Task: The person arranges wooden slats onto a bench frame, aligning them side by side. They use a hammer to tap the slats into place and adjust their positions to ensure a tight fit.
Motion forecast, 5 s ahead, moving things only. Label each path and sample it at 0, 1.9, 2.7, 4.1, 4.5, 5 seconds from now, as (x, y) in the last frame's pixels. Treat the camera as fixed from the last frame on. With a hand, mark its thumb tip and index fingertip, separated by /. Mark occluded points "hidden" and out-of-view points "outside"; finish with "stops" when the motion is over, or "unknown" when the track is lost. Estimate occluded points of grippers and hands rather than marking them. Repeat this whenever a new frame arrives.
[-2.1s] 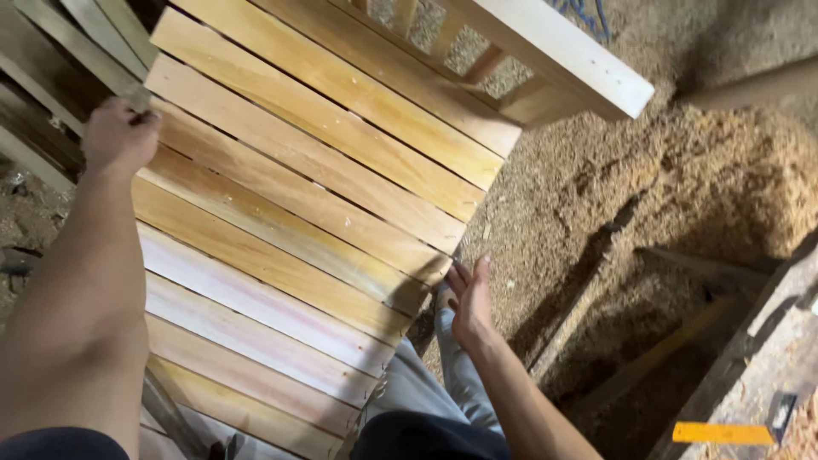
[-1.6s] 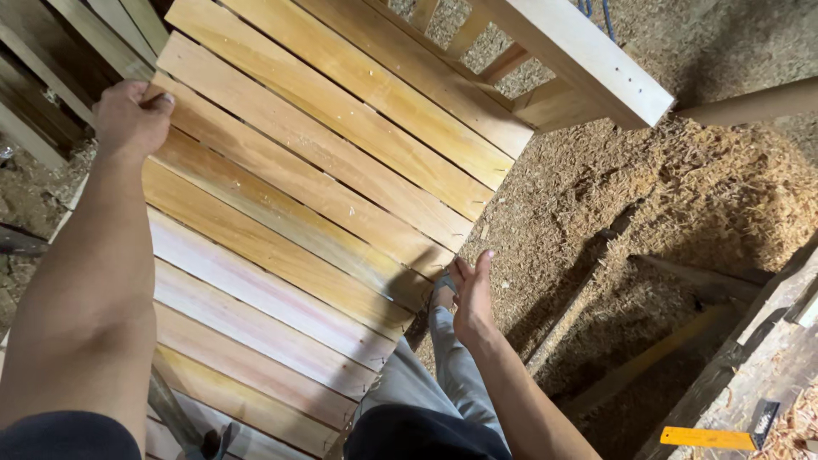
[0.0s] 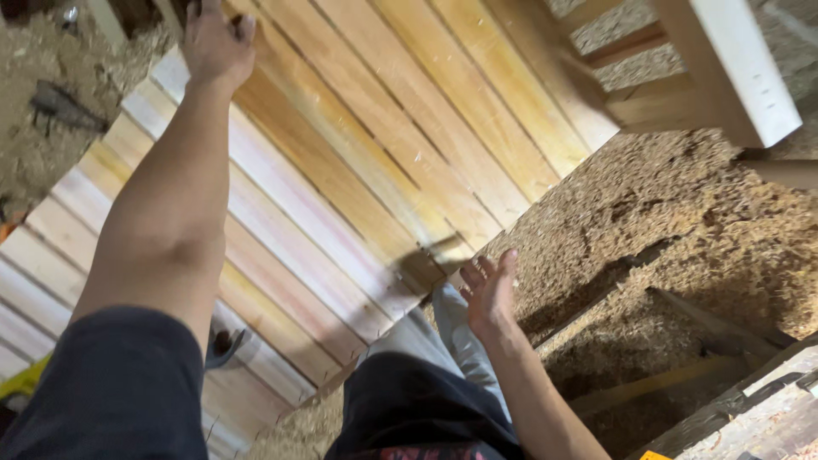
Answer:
right hand: (515, 252)/(485, 257) (493, 264)/(467, 271) (562, 245)/(524, 236) (456, 305)/(441, 295) (385, 315)/(381, 307) (328, 345)/(331, 336)

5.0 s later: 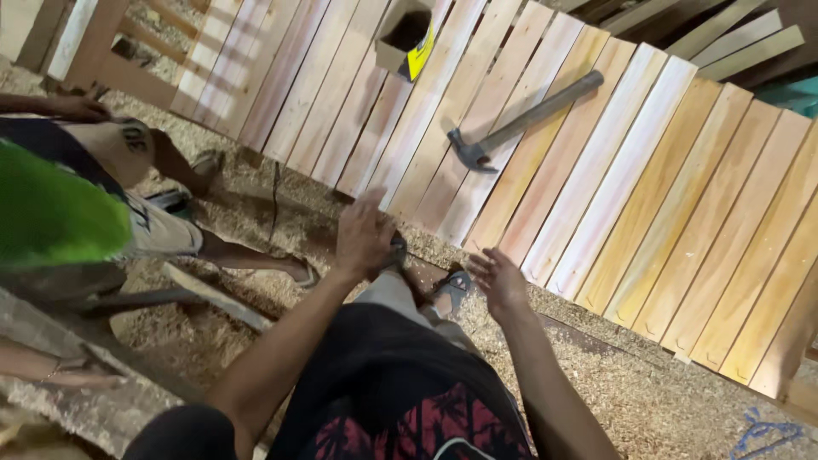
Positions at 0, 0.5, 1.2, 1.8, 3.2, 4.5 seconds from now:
left hand: (391, 223)/(382, 190) (418, 243)/(421, 229) (416, 256)/(421, 239) (408, 252)/(413, 242) (457, 252)/(457, 246) (423, 216)/(428, 206)
right hand: (497, 251)/(483, 250) (459, 258)/(452, 264) (457, 245)/(450, 249) (450, 245)/(458, 243) (482, 263)/(487, 269) (427, 250)/(445, 236)

